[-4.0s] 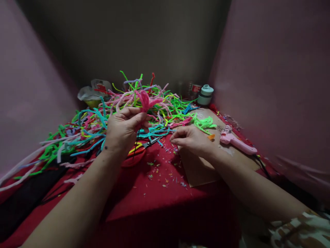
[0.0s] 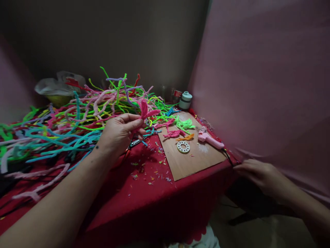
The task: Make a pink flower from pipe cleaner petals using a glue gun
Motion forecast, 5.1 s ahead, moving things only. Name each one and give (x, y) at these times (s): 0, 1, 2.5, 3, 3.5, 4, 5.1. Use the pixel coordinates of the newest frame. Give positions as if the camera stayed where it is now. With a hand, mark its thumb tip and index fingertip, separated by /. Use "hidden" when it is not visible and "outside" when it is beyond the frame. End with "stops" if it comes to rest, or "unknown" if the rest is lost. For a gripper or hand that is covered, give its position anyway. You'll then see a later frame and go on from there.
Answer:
pink pipe cleaner flower: (146, 112) (143, 111) (135, 109) (134, 108) (135, 111) (135, 112) (139, 115)
tape roll with perforated white core: (183, 146) (166, 133) (139, 127) (140, 126) (141, 129) (142, 128) (141, 134)
left hand: (145, 121)/(141, 120) (141, 121)/(140, 119) (134, 118)/(132, 115) (136, 117)/(132, 115) (136, 120)/(133, 118) (134, 120)/(131, 117) (139, 123)/(137, 121)

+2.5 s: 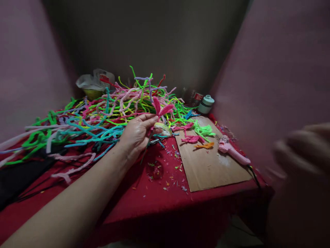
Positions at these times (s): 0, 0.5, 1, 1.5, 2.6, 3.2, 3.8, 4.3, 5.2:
pink pipe cleaner flower: (160, 110) (160, 109) (160, 112) (159, 113) (163, 116) (165, 116) stops
tape roll with perforated white core: (161, 128) (163, 128) (164, 132) (165, 131) (164, 136) (165, 139) stops
left hand: (158, 119)/(156, 116) (161, 119)/(157, 116) (159, 121)/(156, 118) (157, 121)/(155, 118) (162, 124)/(160, 122) (166, 124)/(162, 124) stops
right hand: (280, 125)/(280, 140) (173, 144)/(171, 126) (167, 135)/(165, 127) (168, 140)/(167, 126) (167, 146)/(167, 134) (166, 152)/(162, 138) (166, 152)/(165, 132) (166, 154)/(166, 139) (166, 154)/(167, 141)

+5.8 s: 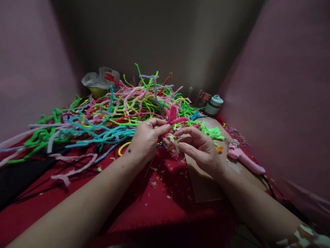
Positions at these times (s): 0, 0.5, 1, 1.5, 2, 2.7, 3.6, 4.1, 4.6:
pink pipe cleaner flower: (173, 117) (171, 118) (172, 120) (178, 125) (180, 126) (184, 128) (181, 123) (184, 123) (187, 125)
tape roll with perforated white core: (173, 143) (172, 141) (175, 143) (180, 152) (177, 151) (178, 152) (178, 141) (178, 144) (184, 146)
left hand: (177, 127)/(169, 126) (173, 127)/(169, 126) (173, 130)/(169, 128) (176, 133)/(174, 133) (175, 137)/(176, 140) (179, 139)/(179, 144) (175, 128)/(174, 130) (176, 129)/(175, 130) (181, 132)/(177, 134)
right hand: (180, 146)/(177, 138) (181, 141)/(180, 145) (190, 137)/(188, 140) (184, 135)/(183, 139) (183, 137)/(181, 139) (183, 137)/(181, 139) (182, 135)/(177, 133) (185, 135)/(182, 130) (183, 134)/(184, 134)

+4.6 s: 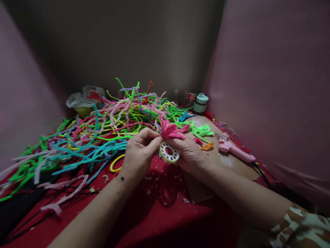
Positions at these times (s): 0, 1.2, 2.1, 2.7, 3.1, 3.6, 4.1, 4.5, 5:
pink pipe cleaner flower: (169, 131) (173, 134) (171, 133) (170, 132) (170, 129) (171, 129) (167, 129) (168, 128) (168, 137)
tape roll with perforated white core: (169, 152) (175, 155) (173, 150) hidden hidden hidden hidden (173, 148) hidden
left hand: (165, 138)/(161, 142) (168, 141)/(164, 144) (164, 138)/(160, 140) (163, 138)/(161, 140) (166, 138)/(164, 142) (166, 145)/(167, 144) (164, 141)/(163, 144) (165, 138)/(165, 144) (165, 146)/(163, 153)
right hand: (166, 140)/(168, 140) (170, 149)/(171, 145) (167, 141)/(169, 146) (170, 140)/(168, 141) (170, 139)/(168, 140) (171, 137)/(167, 141) (168, 140)/(161, 141) (169, 140)/(164, 142) (168, 146)/(166, 153)

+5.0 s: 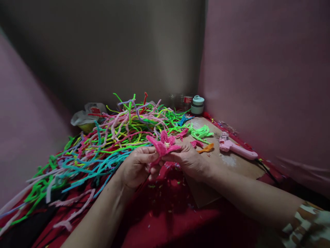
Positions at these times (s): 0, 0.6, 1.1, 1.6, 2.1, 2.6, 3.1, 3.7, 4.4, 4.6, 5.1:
pink pipe cleaner flower: (164, 145) (164, 136) (165, 136) (166, 139) (168, 134) (169, 137) (165, 135) (160, 133) (162, 134) (161, 133) (164, 134)
left hand: (162, 154)/(162, 161) (166, 153)/(165, 152) (165, 148)/(165, 154) (165, 150)/(164, 159) (166, 149)/(166, 154) (167, 150)/(166, 158) (162, 145)/(162, 155) (161, 143)/(161, 152) (161, 142)/(160, 140) (160, 143)/(160, 141) (163, 144)/(162, 142)
right hand: (165, 154)/(164, 161) (167, 145)/(164, 143) (167, 146)/(164, 147) (167, 148)/(164, 153) (167, 146)/(164, 145) (169, 147)/(167, 146) (169, 147)/(162, 147) (168, 147)/(162, 136) (167, 149)/(162, 142) (167, 149)/(163, 145) (167, 145)/(167, 146)

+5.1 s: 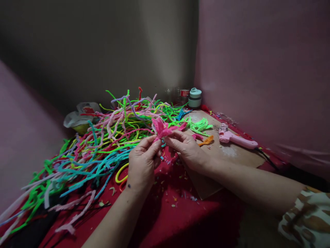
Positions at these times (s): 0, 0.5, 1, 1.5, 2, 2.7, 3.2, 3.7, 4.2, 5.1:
pink pipe cleaner flower: (162, 130) (163, 131) (164, 131) (165, 133) (164, 138) (166, 133) (168, 131) (169, 129) (171, 132) (169, 135)
left hand: (161, 140)/(160, 137) (161, 140)/(159, 138) (162, 141)/(163, 141) (162, 142)/(161, 148) (163, 149)/(165, 163) (165, 144)/(166, 153) (166, 147)/(168, 150) (167, 145)/(169, 154) (166, 146)/(169, 154) (168, 153)/(170, 165)
right hand: (165, 140)/(165, 141) (166, 142)/(163, 139) (167, 139)/(165, 141) (166, 141)/(163, 141) (168, 149)/(167, 148) (167, 144)/(165, 143) (167, 142)/(166, 142) (166, 142)/(165, 143) (167, 142)/(160, 141) (168, 150)/(162, 150)

